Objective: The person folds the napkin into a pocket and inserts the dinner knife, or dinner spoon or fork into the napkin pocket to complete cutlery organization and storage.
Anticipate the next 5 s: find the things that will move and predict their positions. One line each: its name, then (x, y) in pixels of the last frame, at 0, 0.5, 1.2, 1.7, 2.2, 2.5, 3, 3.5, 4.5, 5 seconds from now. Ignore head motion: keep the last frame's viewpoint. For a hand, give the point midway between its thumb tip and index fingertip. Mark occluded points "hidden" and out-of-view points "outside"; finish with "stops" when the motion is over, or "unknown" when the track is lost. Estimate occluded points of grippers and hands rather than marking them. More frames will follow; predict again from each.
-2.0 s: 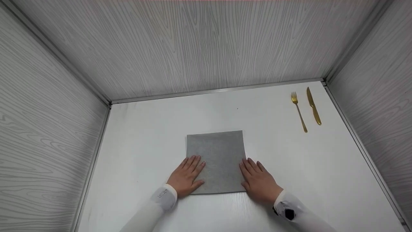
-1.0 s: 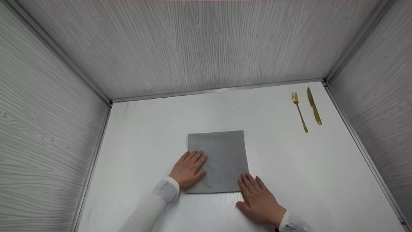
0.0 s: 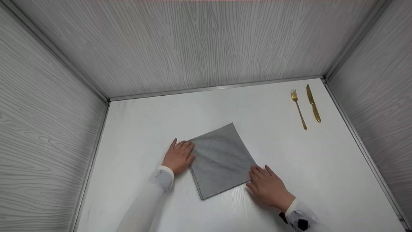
gray cloth napkin: (221, 160) (227, 160) (239, 156) stops
left hand: (192, 146) (193, 162) (214, 184) (214, 182) (222, 179) (225, 179) (251, 176) (260, 170) (259, 167) (247, 148)
right hand: (246, 174) (256, 153) (249, 127) (248, 128) (258, 147) (264, 157) (268, 158) (267, 160) (266, 158) (253, 145)

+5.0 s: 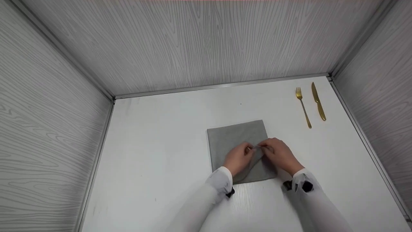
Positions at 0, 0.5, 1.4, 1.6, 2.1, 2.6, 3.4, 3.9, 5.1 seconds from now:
left hand: (251, 146) (221, 128) (205, 128) (206, 128) (205, 126) (206, 126) (206, 127) (210, 161) (209, 179)
right hand: (257, 144) (244, 126) (249, 117) (251, 117) (251, 116) (255, 116) (256, 116) (255, 117) (206, 144)

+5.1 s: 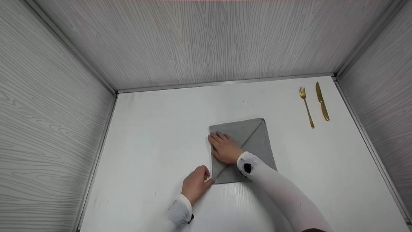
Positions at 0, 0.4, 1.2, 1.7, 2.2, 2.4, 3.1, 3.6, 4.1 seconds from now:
left hand: (210, 175) (220, 178) stops
right hand: (207, 141) (219, 135) (256, 116) (258, 116) (257, 114) (253, 123) (239, 130) (233, 136) (212, 127)

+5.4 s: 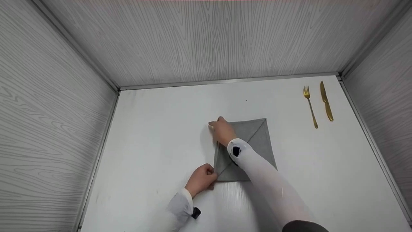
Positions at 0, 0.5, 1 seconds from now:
gray cloth napkin: (243, 150) (219, 148) (196, 143)
left hand: (213, 171) (200, 172) (207, 168)
right hand: (209, 123) (193, 113) (201, 105)

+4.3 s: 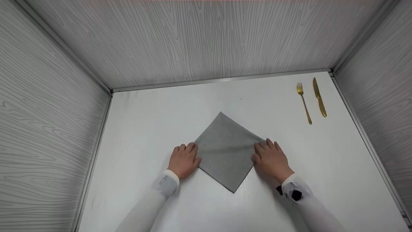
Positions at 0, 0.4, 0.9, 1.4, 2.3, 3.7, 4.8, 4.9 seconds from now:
gray cloth napkin: (229, 151) (233, 149) (235, 147) (234, 146) (233, 145) (234, 145) (233, 141) (234, 140)
left hand: (196, 147) (203, 158) (212, 167) (210, 148) (208, 139) (203, 162) (203, 153) (203, 152)
right hand: (252, 147) (252, 135) (245, 125) (244, 124) (246, 130) (256, 162) stops

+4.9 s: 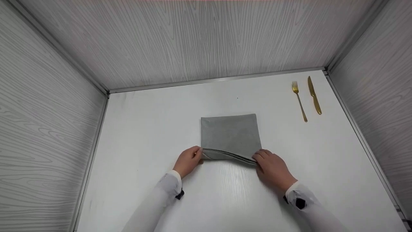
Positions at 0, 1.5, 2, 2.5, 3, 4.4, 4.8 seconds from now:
left hand: (200, 151) (202, 138) (202, 134) (201, 133) stops
right hand: (252, 157) (255, 132) (256, 131) (257, 131) (256, 129) stops

